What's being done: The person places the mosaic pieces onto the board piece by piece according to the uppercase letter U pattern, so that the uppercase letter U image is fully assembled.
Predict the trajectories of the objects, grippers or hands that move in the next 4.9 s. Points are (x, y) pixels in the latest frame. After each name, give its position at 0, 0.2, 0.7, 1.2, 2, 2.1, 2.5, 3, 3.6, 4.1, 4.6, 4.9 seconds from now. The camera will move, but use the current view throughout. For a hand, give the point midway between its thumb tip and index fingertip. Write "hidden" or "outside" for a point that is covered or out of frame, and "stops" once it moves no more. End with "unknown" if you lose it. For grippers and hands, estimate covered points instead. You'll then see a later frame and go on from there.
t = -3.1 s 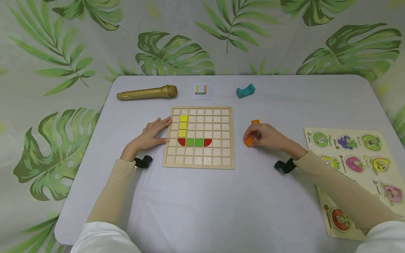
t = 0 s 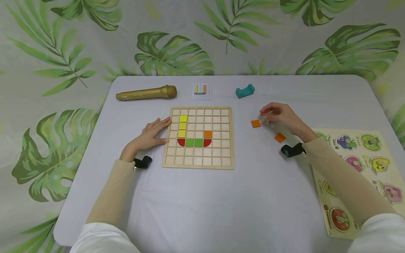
orange square tile: (256, 124) (256, 124) (255, 124) (256, 124) (215, 124) (212, 125) (208, 127) stops
right hand: (263, 115) (263, 116) (258, 122) (258, 122) (218, 121) (215, 122) (211, 124) (219, 121) (262, 123) (282, 129) (280, 137) (280, 136)

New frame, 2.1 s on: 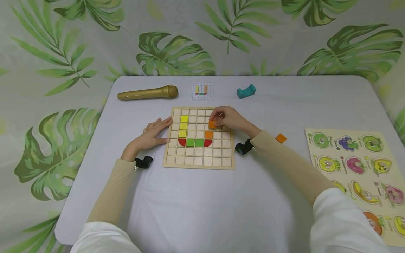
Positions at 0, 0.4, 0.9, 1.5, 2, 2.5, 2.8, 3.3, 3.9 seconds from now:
orange square tile: (281, 138) (281, 138) (281, 138) (281, 138) (281, 138) (280, 139) (280, 140) (259, 131) hidden
right hand: (215, 122) (212, 124) (220, 122) (263, 123) (283, 130) (281, 137) (281, 137) (261, 127) unknown

